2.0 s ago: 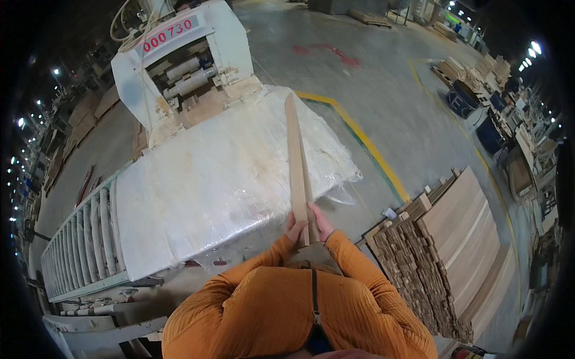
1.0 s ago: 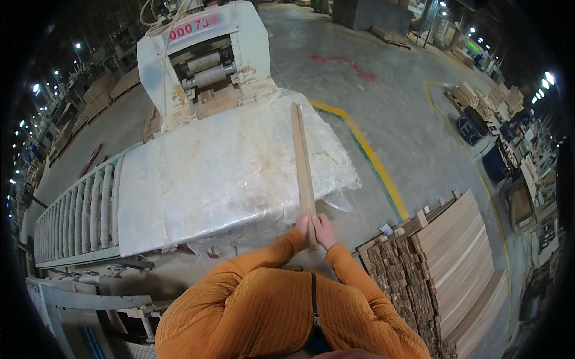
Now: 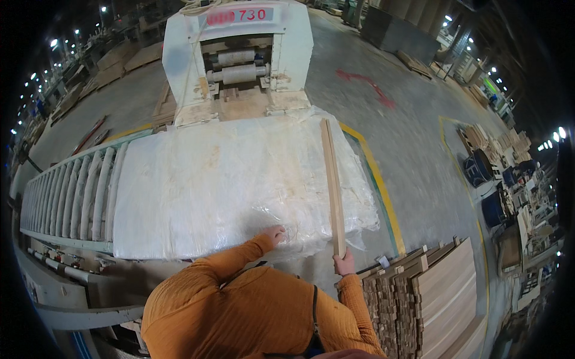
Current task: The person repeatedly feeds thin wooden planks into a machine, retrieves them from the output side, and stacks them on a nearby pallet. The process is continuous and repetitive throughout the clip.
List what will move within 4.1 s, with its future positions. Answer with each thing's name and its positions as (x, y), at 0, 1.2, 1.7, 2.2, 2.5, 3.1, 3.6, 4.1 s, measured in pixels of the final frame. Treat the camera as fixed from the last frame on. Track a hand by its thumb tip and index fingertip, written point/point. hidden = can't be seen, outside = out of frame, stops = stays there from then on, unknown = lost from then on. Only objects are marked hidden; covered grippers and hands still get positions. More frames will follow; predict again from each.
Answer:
pair of thin wooden planks: hidden (219, 67) (219, 67) (219, 67) (219, 67) (235, 79) (250, 100) (279, 210)
left hand: (284, 232)/(286, 228) (288, 232)/(289, 233) (287, 232)/(288, 234) (260, 173)/(271, 179) (227, 124)/(236, 132) (255, 116)/(236, 104) (257, 138)/(240, 128) (268, 223)/(274, 224)
right hand: (334, 255)/(340, 246) (336, 256)/(346, 256) (337, 257)/(346, 258) (336, 257)/(346, 257) (336, 256)/(347, 257) (335, 257)/(346, 258) (342, 249)/(355, 242) (297, 252)/(286, 254)

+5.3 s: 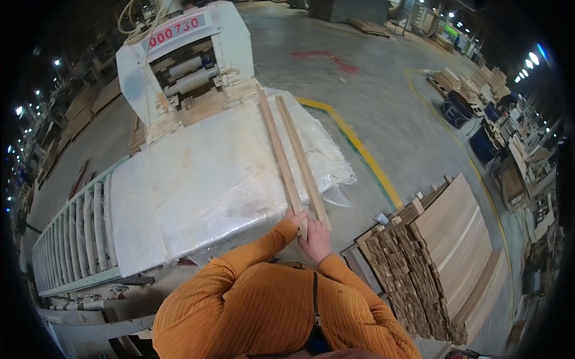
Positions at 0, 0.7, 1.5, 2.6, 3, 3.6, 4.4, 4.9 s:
pair of thin wooden planks: (303, 162) (305, 163) (310, 155) (303, 146) stops
pair of thin wooden planks: (281, 159) (295, 164) (298, 155) (293, 147) stops
left hand: (308, 211)/(304, 207) (320, 210)/(313, 220) (270, 225)/(273, 232) (264, 212)/(269, 220) stops
right hand: (300, 240)/(309, 218) (348, 235)/(340, 241) (349, 217)/(340, 213) (324, 212)/(340, 194) stops

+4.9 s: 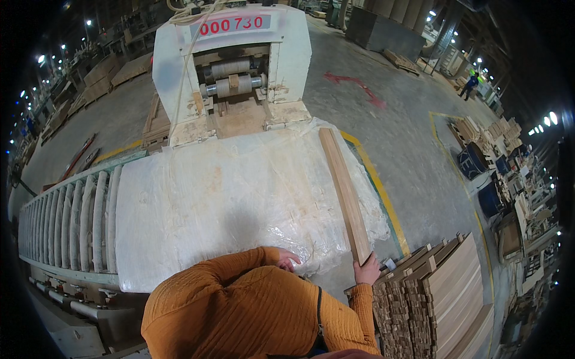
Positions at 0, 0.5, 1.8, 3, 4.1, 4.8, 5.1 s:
pair of thin wooden planks: (234, 83) (234, 83) (234, 83) (268, 150) (313, 265) (323, 234) (345, 216)
left hand: (299, 260)/(301, 264) (299, 259)/(301, 265) (246, 169)/(257, 173) (265, 158)/(256, 163) (295, 284)/(309, 281) (322, 257)/(312, 251) (344, 244)/(340, 240)

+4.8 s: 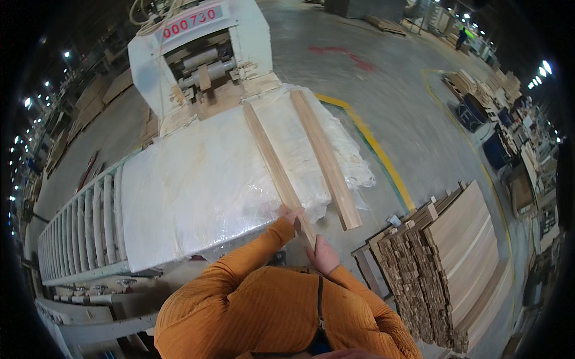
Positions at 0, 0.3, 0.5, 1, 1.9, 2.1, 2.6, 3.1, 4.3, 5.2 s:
pair of thin wooden planks: (279, 173) (305, 160) (311, 160) (309, 157) (307, 155) (310, 157) (314, 164) (314, 164) (312, 158) (312, 157)
pair of thin wooden planks: (204, 78) (204, 78) (204, 78) (204, 78) (205, 99) (209, 104) (248, 172) (261, 188) (297, 152) (302, 153)
thin wooden plank: hidden hidden hidden hidden hidden hidden hidden (204, 74) (204, 74) (213, 85)
left hand: (302, 208)/(293, 204) (322, 192)/(320, 190) (328, 194)/(326, 197) (205, 124)/(210, 129) (221, 116)/(214, 123) (231, 123)/(220, 128) (271, 205)/(278, 205) (286, 235)/(288, 231) (268, 153)/(274, 155) (216, 98)/(220, 106)
right hand: (307, 249)/(317, 240) (320, 237)/(332, 225) (331, 231)/(341, 224) (331, 233)/(341, 221) (324, 220)/(330, 212) (331, 230)/(335, 223) (299, 222)/(293, 226) (296, 234)/(300, 231) (336, 233)/(352, 224) (365, 225)/(371, 227)

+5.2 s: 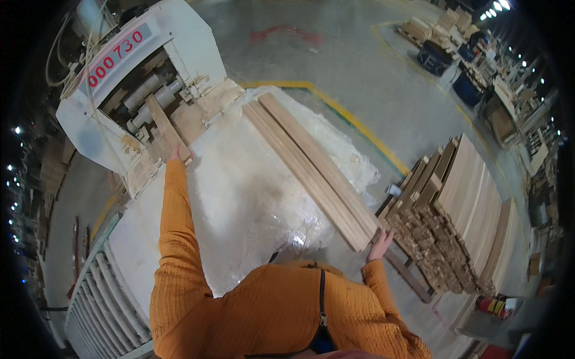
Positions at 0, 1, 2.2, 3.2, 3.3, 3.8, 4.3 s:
pair of thin wooden planks: (321, 162) (322, 165) (415, 268) (497, 238) (497, 239) (488, 244) (497, 238)
pair of thin wooden planks: (316, 165) (313, 165) (390, 256) (486, 236) (486, 237) (478, 244) (488, 239)
pair of thin wooden planks: (309, 171) (312, 176) (403, 268) (495, 238) (494, 238) (485, 244) (495, 238)
pair of thin wooden planks: (302, 177) (307, 181) (413, 280) (493, 238) (492, 238) (481, 244) (490, 239)
thin wooden plank: (168, 130) (212, 176) (260, 220) stops
left hand: (176, 136)/(183, 142) (217, 194)/(225, 199) (387, 253)/(402, 236) (497, 223)/(492, 230) (497, 227)/(490, 233) (488, 240)/(480, 236) (496, 230)/(489, 228)
right hand: (385, 227)/(389, 224) (348, 245)/(361, 211) (431, 326)/(445, 300) (477, 287)/(472, 279) (477, 286)/(472, 279) (460, 301)/(454, 294) (474, 289)/(470, 282)

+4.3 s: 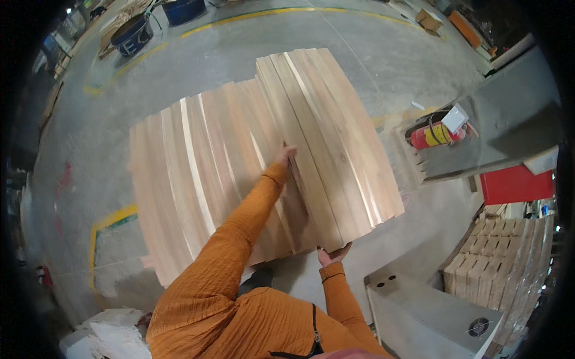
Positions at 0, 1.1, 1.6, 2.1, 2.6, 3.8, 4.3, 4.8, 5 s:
left hand: (290, 139)/(286, 137) (271, 261)/(273, 265) (234, 331)/(229, 327) (205, 356)/(205, 354) outside outside outside outside outside
right hand: (352, 238)/(339, 228) (340, 259)/(335, 255) (314, 330)/(317, 323) (301, 312)/(305, 304) (197, 354)/(195, 347) outside outside outside outside

